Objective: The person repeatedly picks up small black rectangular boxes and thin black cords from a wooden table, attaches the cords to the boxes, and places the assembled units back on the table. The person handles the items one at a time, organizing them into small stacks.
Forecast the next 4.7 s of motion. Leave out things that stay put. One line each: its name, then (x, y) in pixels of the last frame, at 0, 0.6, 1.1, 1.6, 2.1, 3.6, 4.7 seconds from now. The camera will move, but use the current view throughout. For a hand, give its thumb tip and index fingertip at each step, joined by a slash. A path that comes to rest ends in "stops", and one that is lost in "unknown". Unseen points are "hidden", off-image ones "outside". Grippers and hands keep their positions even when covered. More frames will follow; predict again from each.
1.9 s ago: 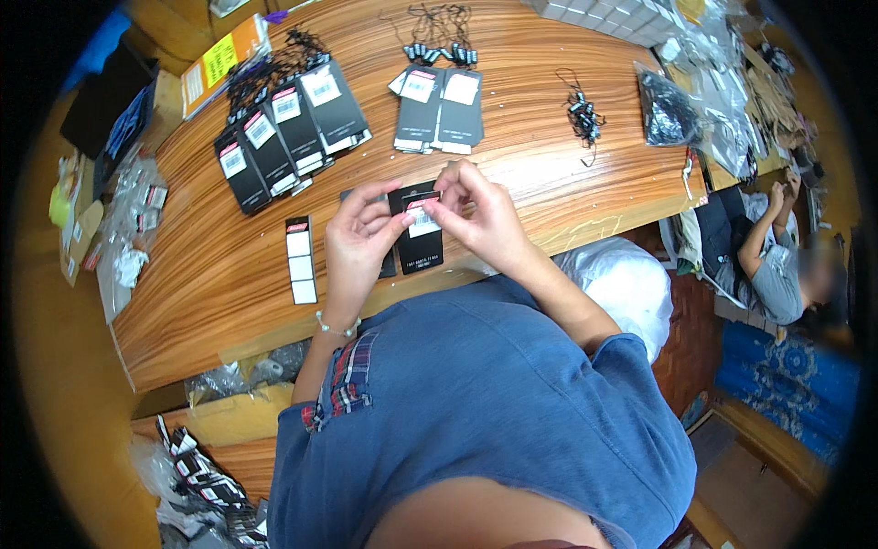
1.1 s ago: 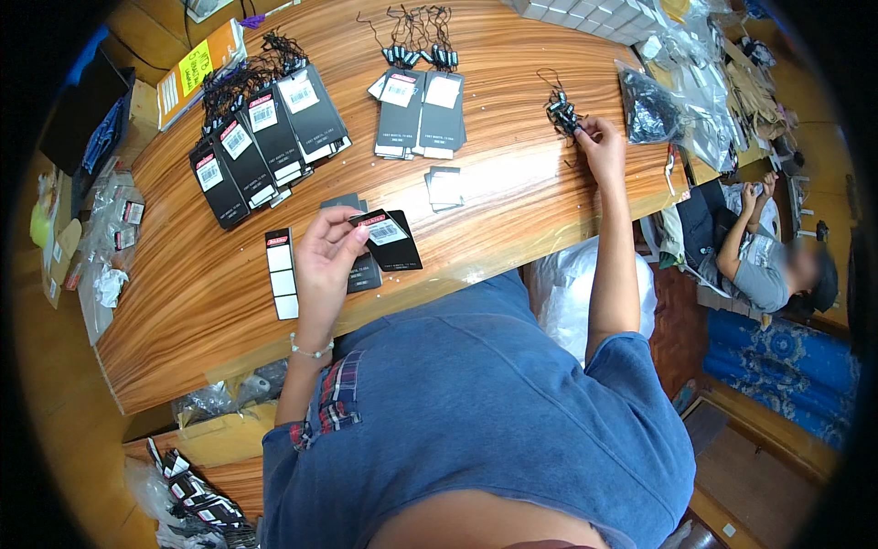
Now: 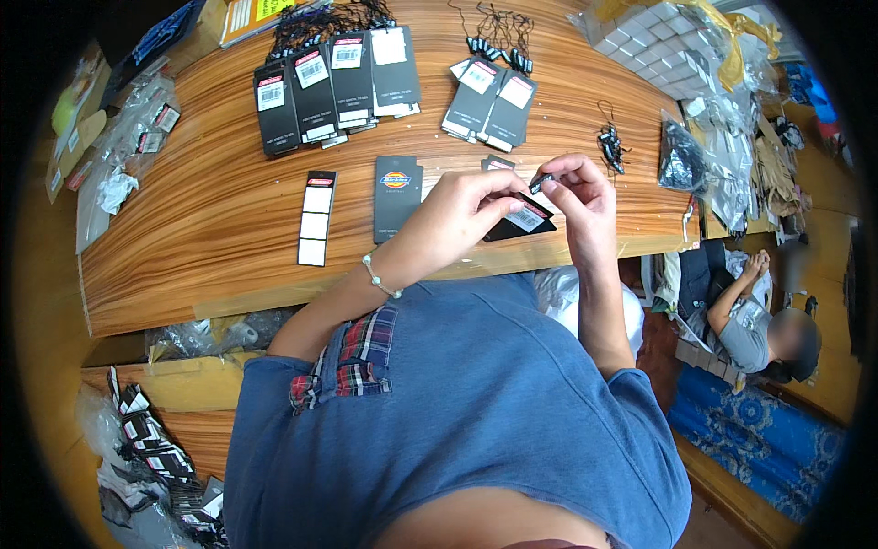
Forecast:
black rectangular hang tag: (519, 222) (487, 246) (470, 238) (462, 161) (460, 169) (419, 129) (459, 204)
small barcode tag: (528, 214) (502, 238) (486, 226) (468, 147) (465, 150) hidden (456, 194)
black cord with plastic seal: (540, 183) (520, 183) (513, 174) (498, 179) hidden hidden hidden
left hand: (515, 210)/(520, 203) (496, 229)/(502, 220) (478, 216)/(483, 208) (454, 151)/(452, 131) (458, 150)/(456, 132) (460, 176)/(476, 164) (324, 211)/(312, 166)
right hand: (546, 184)/(546, 168) (536, 170)/(531, 158) (606, 106)/(604, 97) (495, 155)/(503, 136) (485, 153)/(492, 133) (492, 148)/(480, 145) (499, 153)/(498, 130)

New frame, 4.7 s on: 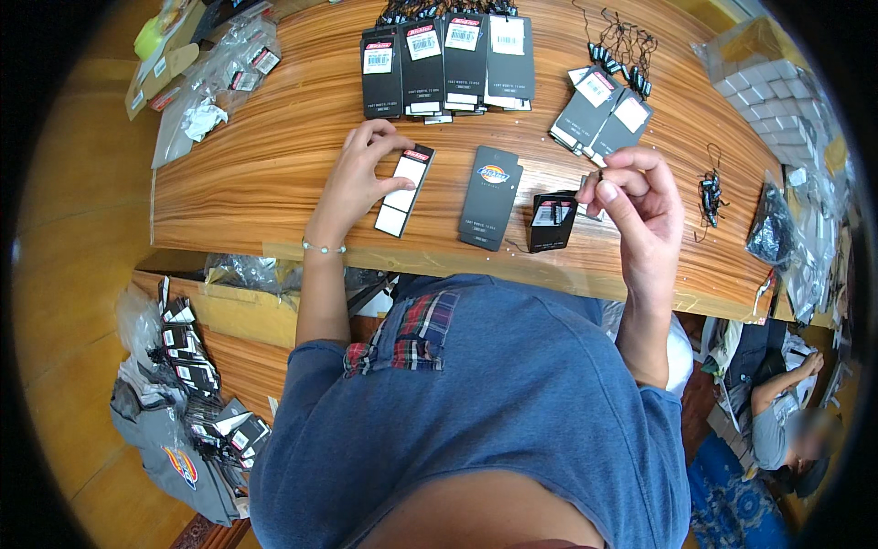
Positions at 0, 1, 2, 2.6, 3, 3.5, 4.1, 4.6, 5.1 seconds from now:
black rectangular hang tag: (551, 224) (567, 229) (560, 225) (541, 167) (532, 163) (565, 162) (604, 161) (561, 175) (564, 188)
small barcode tag: (551, 213) (571, 215) (563, 211) hidden hidden hidden hidden hidden hidden
black cord with plastic seal: hidden (581, 217) (570, 212) (566, 195) (583, 186) (595, 172) (582, 152) (578, 134) (579, 149)
narrow white and black tag: (403, 191) (564, 177) (578, 158) (557, 163) (554, 160) hidden hidden hidden hidden
left hand: (416, 185)/(413, 139) (565, 182)/(572, 152) (555, 174)/(574, 162) (529, 167)/(533, 158) (576, 213)/(554, 147) (580, 221)/(561, 197) (576, 164)/(588, 158) (575, 141)/(591, 125) (571, 144)/(584, 143)
right hand: (604, 184)/(609, 160) (586, 179)/(607, 145) (590, 164)/(594, 137) (681, 166)/(671, 158) (684, 148)/(677, 140) (706, 167)/(693, 154) (709, 171)/(697, 156) (610, 168)/(620, 139) (604, 169)/(619, 149)

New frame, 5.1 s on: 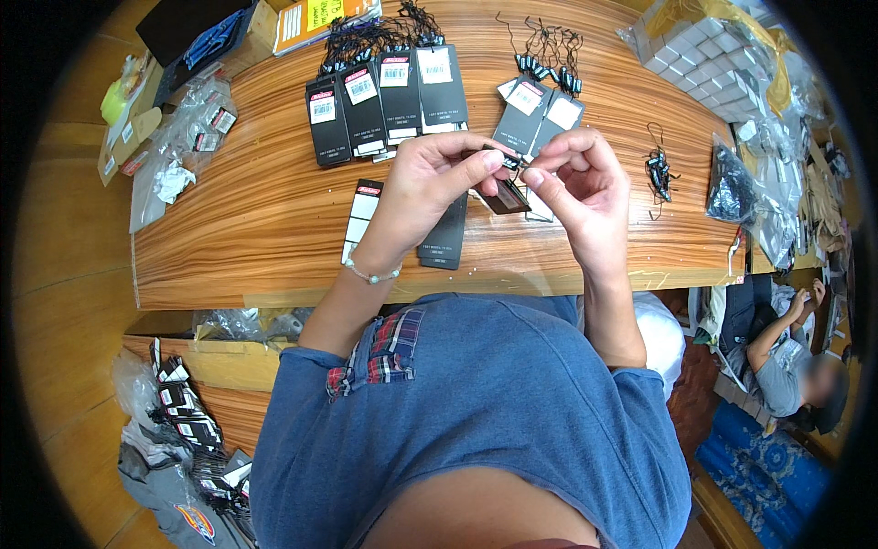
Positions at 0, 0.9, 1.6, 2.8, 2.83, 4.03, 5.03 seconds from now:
black rectangular hang tag: (502, 198) (494, 220) (507, 168) (559, 128) stops
small barcode tag: hidden hidden (518, 158) (565, 112) stops
black cord with plastic seal: (505, 159) (508, 186) (578, 112) (567, 89) (568, 89) hidden hidden
black rectangular hang tag: (444, 232) (444, 232) (444, 232) (444, 232) (444, 232) (488, 243) (482, 222)
small barcode tag: (540, 202) (540, 202) (540, 202) (540, 202) (540, 202) (501, 224) (487, 210)
left hand: (496, 156)/(510, 152) (500, 183)/(513, 185) (519, 159)/(523, 111) (457, 188)/(452, 142) (453, 194)/(448, 150) (476, 215)/(477, 189) (476, 199)/(482, 186)
right hand: (530, 172)/(541, 150) (511, 193)/(525, 153) (598, 81)/(577, 90) (540, 28)/(542, 35) (541, 27)/(544, 33) (509, 227)/(523, 197) (705, 204)/(707, 196)

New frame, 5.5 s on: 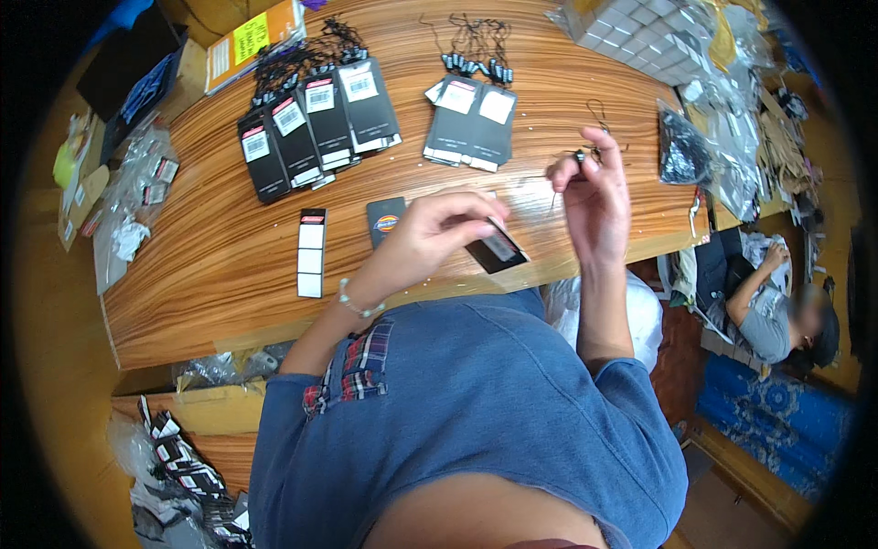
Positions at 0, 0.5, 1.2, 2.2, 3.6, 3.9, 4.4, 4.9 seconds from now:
black rectangular hang tag: (494, 247) (495, 265) (450, 238) (418, 180) (397, 138) (412, 181) (431, 194) (418, 220)
small barcode tag: (499, 243) (507, 260) (458, 228) (420, 170) hidden (424, 179) (445, 182) (431, 211)
black cord with plastic seal: (579, 159) (522, 168) (510, 172) (444, 214) (447, 199) (426, 205) (439, 196) (430, 217)
left hand: (486, 227)/(496, 224) (506, 249)/(508, 246) (448, 218)/(454, 212) (405, 172)/(400, 148) (428, 192)/(440, 176) (414, 176)/(416, 166) (395, 183)/(400, 167) (316, 246)/(303, 205)
right hand: (594, 162)/(587, 138) (538, 145)/(536, 135) (581, 114)/(582, 89) (439, 174)/(448, 166) (458, 155)/(452, 159) (516, 95)/(507, 95) (537, 115)/(521, 81) (498, 156)/(489, 146)

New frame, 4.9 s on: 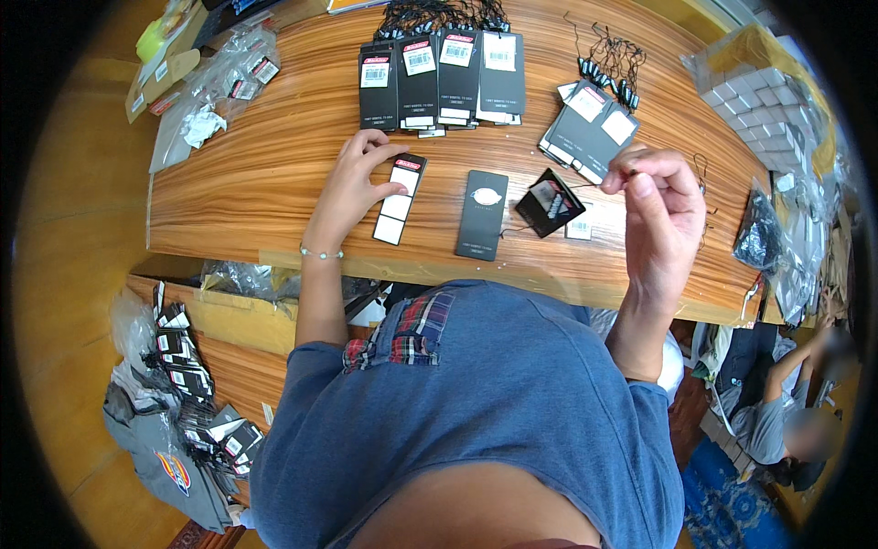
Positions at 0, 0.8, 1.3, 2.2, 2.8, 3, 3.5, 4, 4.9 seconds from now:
black rectangular hang tag: (549, 205) (527, 209) (529, 208) (525, 205) (534, 209) (523, 211) (549, 193) (541, 223) (517, 169)
small barcode tag: (551, 200) (538, 202) (537, 199) (532, 196) hidden hidden hidden hidden (531, 167)
black cord with plastic seal: (556, 206) hidden hidden hidden hidden hidden hidden hidden (533, 169)
narrow white and black tag: (398, 199) (532, 177) (549, 156) (520, 113) (533, 169) (539, 152) (546, 153) hidden hidden
left hand: (404, 192)/(405, 147) (530, 150)/(528, 124) (543, 163)/(553, 139) (543, 160)/(560, 147) (525, 157)/(536, 149) (515, 153)/(525, 149) (538, 171)/(533, 143) (574, 236)/(562, 151) (538, 171)/(527, 151)
right hand: (637, 178)/(632, 165) (570, 168)/(566, 145) (575, 158)/(589, 148) (580, 154)/(582, 132) (658, 149)/(649, 143) (674, 139)/(666, 135) (671, 131)/(666, 130) (654, 139)/(646, 128) (667, 151)/(662, 130)

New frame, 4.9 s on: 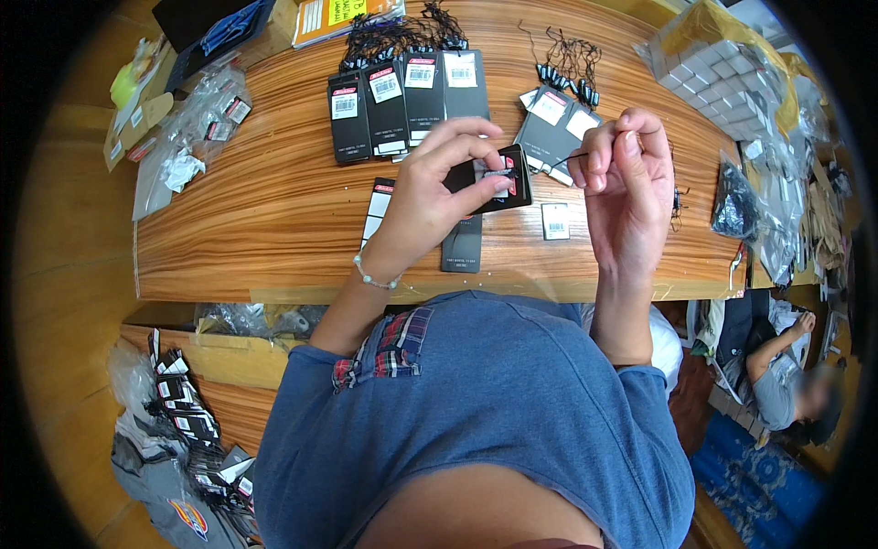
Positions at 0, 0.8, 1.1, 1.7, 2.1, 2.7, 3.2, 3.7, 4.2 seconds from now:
black rectangular hang tag: (487, 181) (496, 202) (487, 211) (473, 212) (511, 200) (530, 196) (574, 141) (564, 142) (573, 144)
small barcode tag: (499, 177) hidden hidden (483, 207) (511, 195) (541, 184) (580, 121) stops
black cord with plastic seal: (502, 178) (511, 175) (507, 181) (510, 184) (556, 153) (610, 166) (632, 87) (596, 97) (581, 99)
left hand: (507, 180)/(495, 163) (501, 182)/(504, 165) (494, 185)/(497, 173) (501, 184)/(503, 173) (522, 197)/(528, 162) (554, 177)/(558, 159) (586, 115)/(587, 103) (579, 121)/(579, 100) (467, 204)/(466, 176)
right hand: (624, 141)/(617, 123) (531, 176)/(532, 156) (523, 186)/(529, 172) (516, 179)/(512, 159) (549, 167)/(540, 179) (644, 131)/(616, 151) (694, 40)/(684, 57) (614, 12)/(607, 26) (574, 31)/(571, 36)

